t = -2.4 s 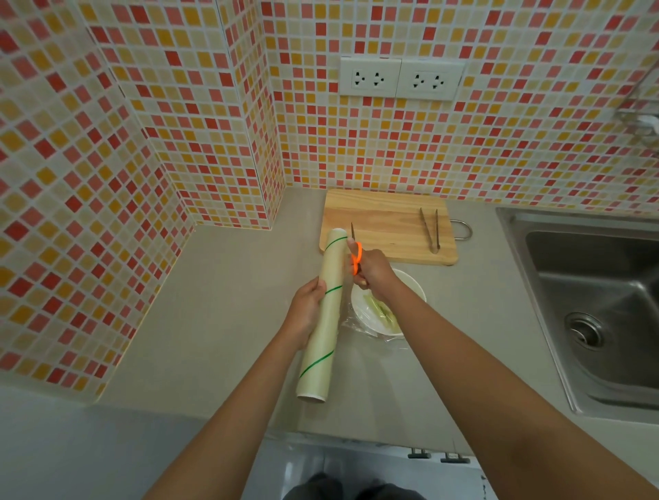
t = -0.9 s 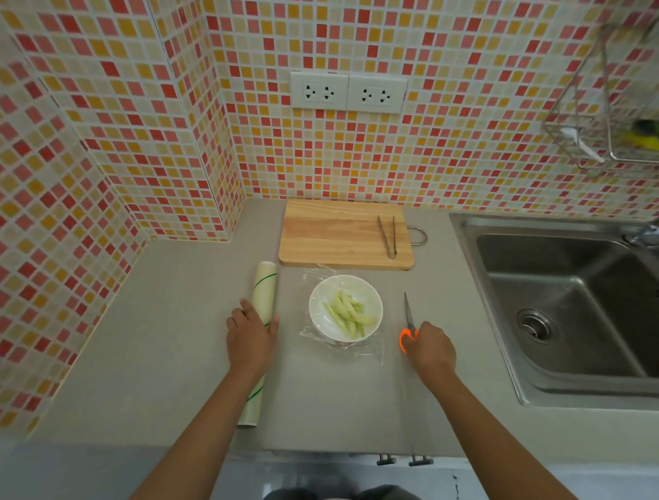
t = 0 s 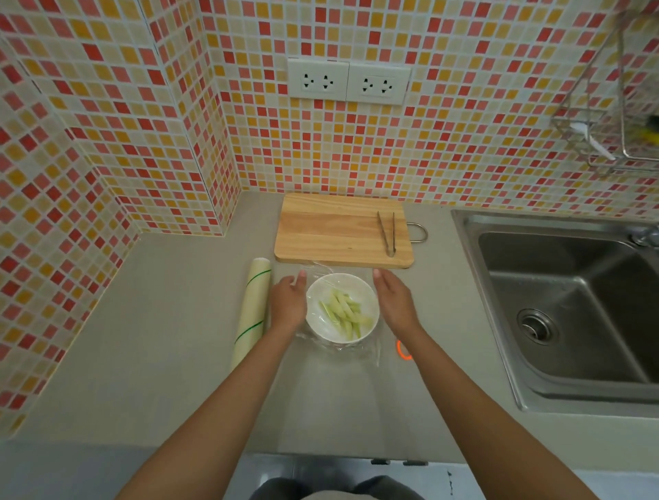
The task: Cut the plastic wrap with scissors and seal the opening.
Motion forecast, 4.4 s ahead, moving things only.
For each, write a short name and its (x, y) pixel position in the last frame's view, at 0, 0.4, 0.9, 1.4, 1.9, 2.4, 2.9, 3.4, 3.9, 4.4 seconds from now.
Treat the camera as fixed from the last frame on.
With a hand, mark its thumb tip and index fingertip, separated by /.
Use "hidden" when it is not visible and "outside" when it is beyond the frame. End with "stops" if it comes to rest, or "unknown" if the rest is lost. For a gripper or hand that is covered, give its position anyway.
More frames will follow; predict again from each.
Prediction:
white bowl of cucumber strips: (342, 308) (350, 319) stops
clear plastic wrap sheet: (341, 311) (349, 320) (348, 319) (346, 321) stops
left hand: (301, 271)/(299, 284) (320, 280)/(318, 299) (317, 274)/(314, 296) (312, 283)/(313, 301) (316, 299)/(316, 289) (300, 298)/(301, 291) (293, 276)/(295, 284) (313, 294)/(311, 278) (315, 284)/(321, 273) (316, 286)/(323, 276)
right hand: (376, 273)/(369, 287) (375, 272)/(369, 293) (360, 283)/(351, 279) (367, 286)/(356, 282) (367, 287)/(356, 283) (367, 289)/(356, 285) (367, 289)/(357, 285) (371, 283)/(360, 285) (353, 281)/(355, 287) (369, 261)/(363, 264)

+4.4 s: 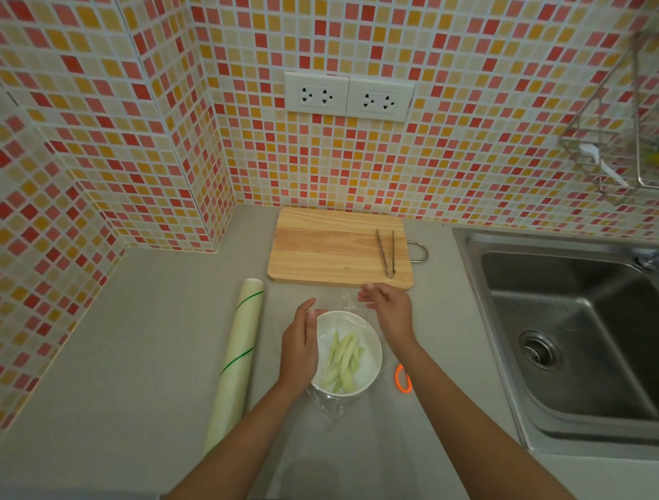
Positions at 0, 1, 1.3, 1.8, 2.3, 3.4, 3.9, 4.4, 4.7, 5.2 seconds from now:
left hand: (310, 313)/(317, 301) (311, 312)/(318, 303) (309, 308)/(321, 300) (303, 302)/(310, 328) (306, 300)/(303, 324) (301, 311)/(296, 314) (287, 303)/(277, 299) (304, 303)/(307, 286) (307, 307)/(318, 298) (294, 302)/(305, 295)
right hand: (367, 286)/(360, 289) (357, 305)/(343, 310) (361, 309)/(343, 307) (370, 312)/(358, 311) (372, 315)/(356, 315) (369, 316)/(355, 316) (370, 315)/(355, 316) (369, 316)/(354, 318) (370, 317)/(355, 320) (378, 310)/(364, 309)

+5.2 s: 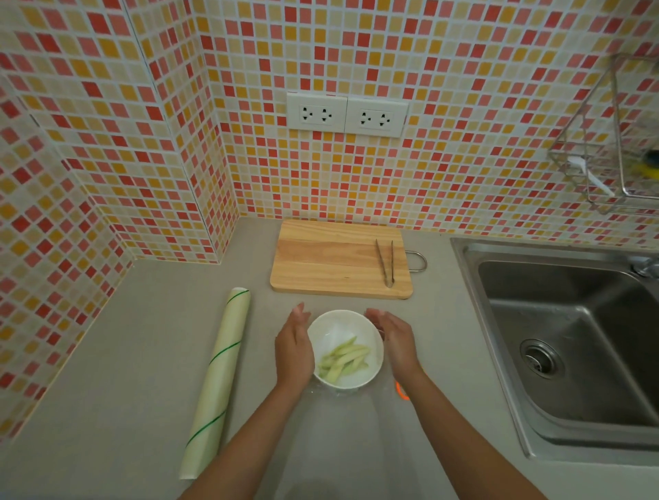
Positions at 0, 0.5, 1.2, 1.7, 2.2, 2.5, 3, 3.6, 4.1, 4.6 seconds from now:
left hand: (296, 309)/(306, 303) (278, 297)/(302, 294) (290, 309)/(314, 308) (291, 314)/(307, 309) (294, 324)/(311, 336) (307, 321)/(313, 348) (301, 328)/(306, 317) (287, 315)/(299, 305) (297, 308)/(307, 303) (299, 309)/(319, 325)
right hand: (377, 317)/(364, 317) (378, 317)/(366, 323) (373, 333)/(360, 325) (361, 314)/(348, 314) (363, 321)/(349, 320) (369, 326)/(354, 325) (368, 323)/(355, 321) (366, 315)/(350, 321) (367, 322)/(352, 326) (374, 315)/(360, 323)

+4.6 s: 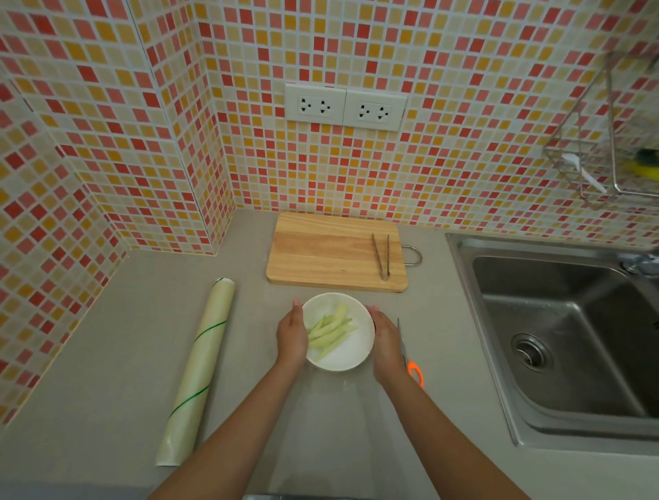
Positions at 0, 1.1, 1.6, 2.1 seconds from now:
left hand: (296, 300)/(315, 316) (302, 304)/(318, 310) (309, 292)/(329, 310) (316, 294)/(331, 309)

